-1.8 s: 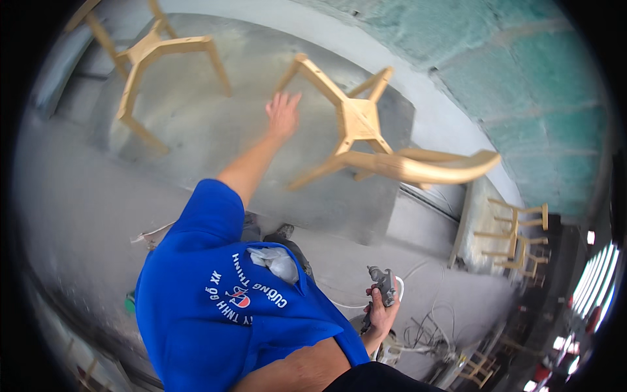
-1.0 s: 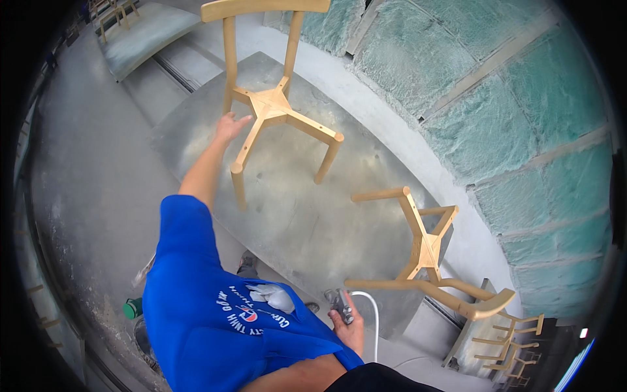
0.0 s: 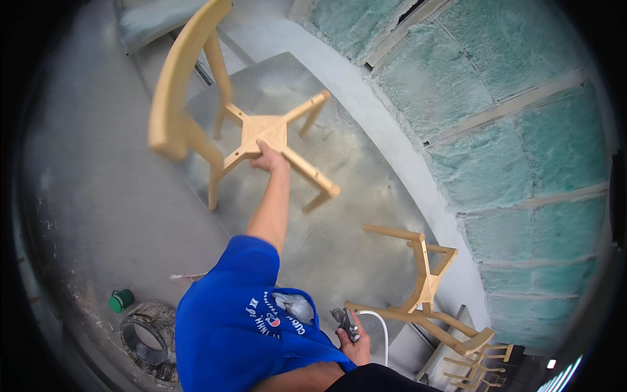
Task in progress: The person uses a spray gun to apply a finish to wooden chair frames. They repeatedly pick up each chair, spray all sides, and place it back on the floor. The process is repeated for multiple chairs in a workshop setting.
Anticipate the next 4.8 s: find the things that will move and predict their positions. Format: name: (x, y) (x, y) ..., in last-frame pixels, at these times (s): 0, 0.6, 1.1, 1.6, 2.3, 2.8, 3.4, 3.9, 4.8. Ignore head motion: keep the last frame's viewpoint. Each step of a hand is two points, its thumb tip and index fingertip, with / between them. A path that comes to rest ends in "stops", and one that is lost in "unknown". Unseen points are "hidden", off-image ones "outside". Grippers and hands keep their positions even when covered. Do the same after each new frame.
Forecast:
light wooden chair frame: (265, 133) (243, 119) stops
light wooden chair frame: (427, 288) (427, 288) (427, 288) (381, 245) (405, 187) (406, 174) (409, 178) (408, 177) (413, 183)
metal spray gun: (347, 323) (341, 332) (342, 358) (316, 337) (356, 257) (386, 232) (388, 230) (360, 210) (379, 222)
white spray hose: (384, 328) (383, 380) (357, 380) (338, 354) (318, 305) (324, 271) (331, 281) (320, 271) (315, 273)
left hand: (259, 140)/(255, 150) (308, 195)/(307, 197) (320, 296)/(317, 279) (312, 265)/(302, 258) (358, 188)/(350, 176) (372, 173)/(367, 159) (371, 178)/(369, 165) (373, 179)/(370, 167) (371, 184)/(370, 170)
right hand: (338, 332)/(350, 314) (334, 339)/(347, 322) (337, 361)/(348, 352) (314, 341)/(321, 331) (351, 255)/(362, 253) (383, 228)/(393, 229) (381, 224)/(397, 228) (355, 210)/(368, 203) (381, 219)/(383, 217)

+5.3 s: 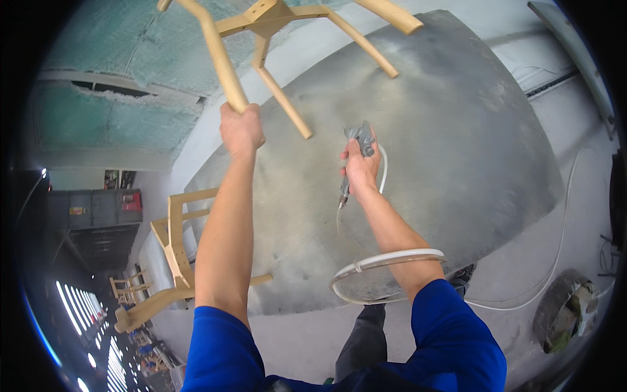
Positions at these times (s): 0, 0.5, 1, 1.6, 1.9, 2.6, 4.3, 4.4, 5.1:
light wooden chair frame: (267, 17) (283, 5) outside outside outside (269, 1) (466, 27) stops
metal spray gun: (362, 142) (420, 101) outside hidden outside (152, 21) (572, 76) (570, 72) (578, 70)
white spray hose: (387, 259) (405, 237) (538, 214) (498, 116) (466, 126) outside (603, 253) (604, 247) (609, 246)
left hand: (252, 108)/(237, 107) (259, 102)/(242, 102) (279, 119)/(259, 114) (293, 106)/(267, 100) (313, 96)/(283, 92) (360, 98)/(323, 89) (514, 343)/(503, 346) (516, 343)/(504, 345) (522, 336)/(506, 338)
right hand: (351, 141)/(370, 129) (412, 100)/(428, 94) outside unknown

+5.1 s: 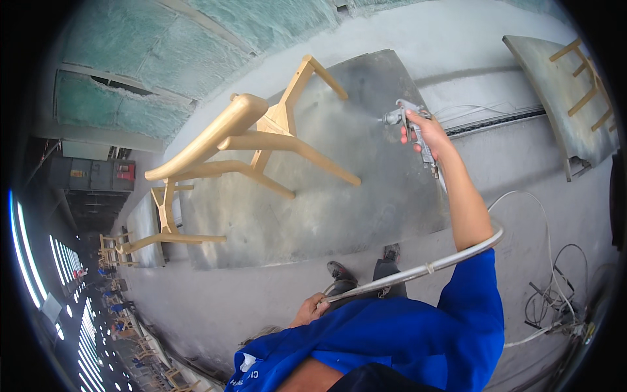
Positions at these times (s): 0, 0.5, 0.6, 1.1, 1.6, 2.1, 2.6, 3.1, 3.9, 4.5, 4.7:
metal spray gun: (411, 122) (426, 143) (426, 166) (416, 219) (364, 254) (311, 267) (335, 255) (328, 261) (322, 237) (264, 221) (235, 216)
white spray hose: (421, 270) (420, 283) (416, 280) (371, 328) (315, 303) (279, 323) (298, 319) (311, 330) (286, 292) (257, 316) (238, 326)
left hand: (328, 302)/(326, 302) (323, 309)/(321, 310) (320, 309)/(318, 311) (297, 304)/(296, 307) (247, 309)/(249, 312) (236, 305)/(242, 309) (242, 312)/(245, 316) (251, 315)/(252, 318) (221, 308)/(222, 311) (213, 290)/(216, 291) (214, 285)/(218, 285)
right hand: (407, 111)/(400, 113) (430, 132)/(419, 135) (429, 153)/(422, 159) (432, 219)/(420, 202) (369, 251)/(367, 246) (320, 280)/(322, 263) (339, 256)/(334, 246) (336, 263)/(330, 249) (322, 233)/(325, 231) (263, 230)/(262, 213) (239, 228)/(231, 207)

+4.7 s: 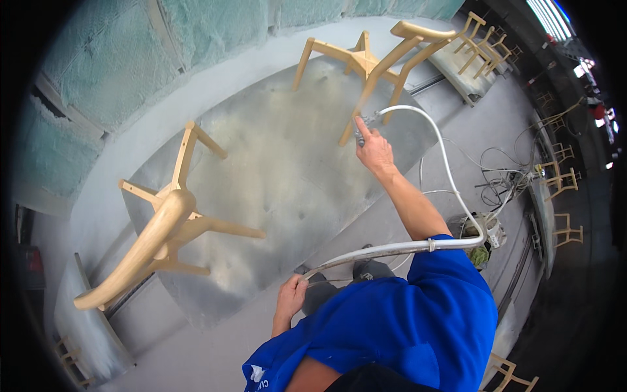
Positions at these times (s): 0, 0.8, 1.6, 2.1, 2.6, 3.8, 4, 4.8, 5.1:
light wooden chair frame: (363, 64) (363, 64) (363, 64) (363, 64) (363, 64) (363, 64) (376, 58) (306, 111) (356, 101)
metal spray gun: (363, 127) (391, 166) (529, 66) (523, 78) (419, 143) (475, 167) (468, 156) (477, 164) (478, 150)
white spray hose: (421, 246) (443, 222) (534, 189) (525, 218) (496, 218) (507, 180) (508, 165) (510, 174) (507, 168)
left hand: (306, 280)/(305, 283) (351, 266)/(346, 269) (429, 223)/(420, 225) (399, 227)/(392, 228) (392, 234)/(389, 233) (303, 51)/(301, 44) (304, 45)/(301, 44) (306, 196)/(291, 195) (381, 162)/(370, 167)
right hand: (361, 145)/(357, 119) (394, 177)/(385, 160) (524, 65)/(523, 59) (520, 86)/(515, 57) (426, 155)/(410, 138) (474, 172)/(472, 161) (468, 162)/(466, 148) (475, 169)/(473, 154) (476, 156)/(473, 142)

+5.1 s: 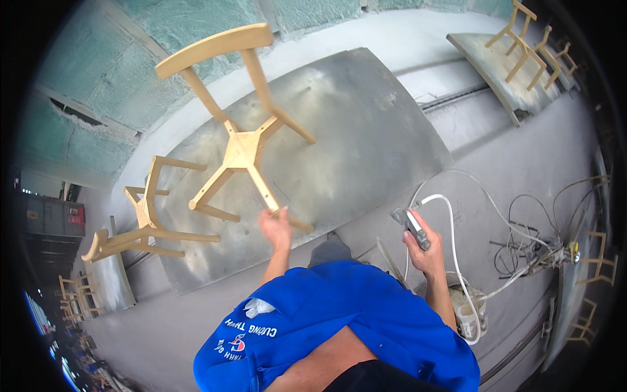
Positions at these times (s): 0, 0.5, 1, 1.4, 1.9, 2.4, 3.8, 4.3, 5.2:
light wooden chair frame: (243, 149) (270, 105) stops
metal spray gun: (412, 225) (395, 149) (358, 104) (372, 127) (323, 87) (257, 97) (225, 135) (239, 163) (168, 131)
white spray hose: (458, 269) (423, 265) (413, 185) (400, 197) (438, 214) (424, 229) (321, 181) (285, 194) (265, 282)
left hand: (284, 209)/(271, 212) (370, 209)/(369, 194) (342, 249)/(340, 256) (338, 256)/(337, 259) (307, 253)/(307, 253) (289, 254)/(291, 253) (253, 278)/(254, 276) (235, 288)/(238, 288) (221, 269)/(224, 268)
right hand: (404, 235)/(408, 211) (387, 152)/(393, 126) (354, 101)/(353, 101) (364, 124)/(366, 120) (336, 100)/(306, 78) (281, 110)/(243, 101) (231, 141)/(220, 135) (243, 165)/(235, 160) (182, 143)/(155, 128)

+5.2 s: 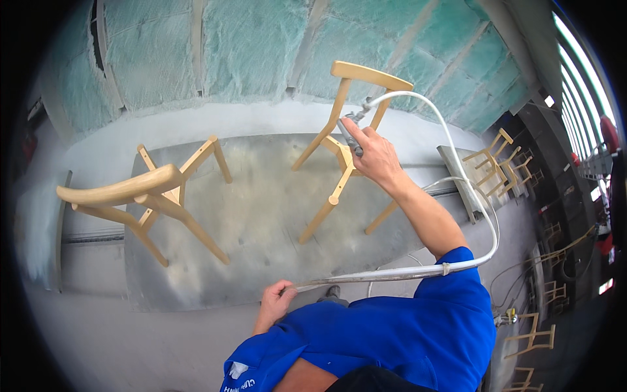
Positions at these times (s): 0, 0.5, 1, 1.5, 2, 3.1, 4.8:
metal spray gun: (353, 132) (410, 56) (427, 95) (415, 200) (401, 249) (399, 199) (447, 195)
white spray hose: (436, 269) (426, 247) (385, 281) (368, 312) (403, 317) (426, 264) (453, 272)
left hand: (295, 289)/(294, 290) (285, 289)/(288, 290) (281, 306)/(277, 303) (273, 306)/(268, 304) (326, 303)/(325, 299) (407, 294)/(403, 295) (358, 316)/(359, 311)
right hand: (354, 150)/(342, 119) (400, 52)/(399, 53) (421, 91)/(426, 80) (413, 188)/(407, 189) (400, 247)/(399, 242) (400, 196)/(396, 197) (449, 193)/(440, 190)

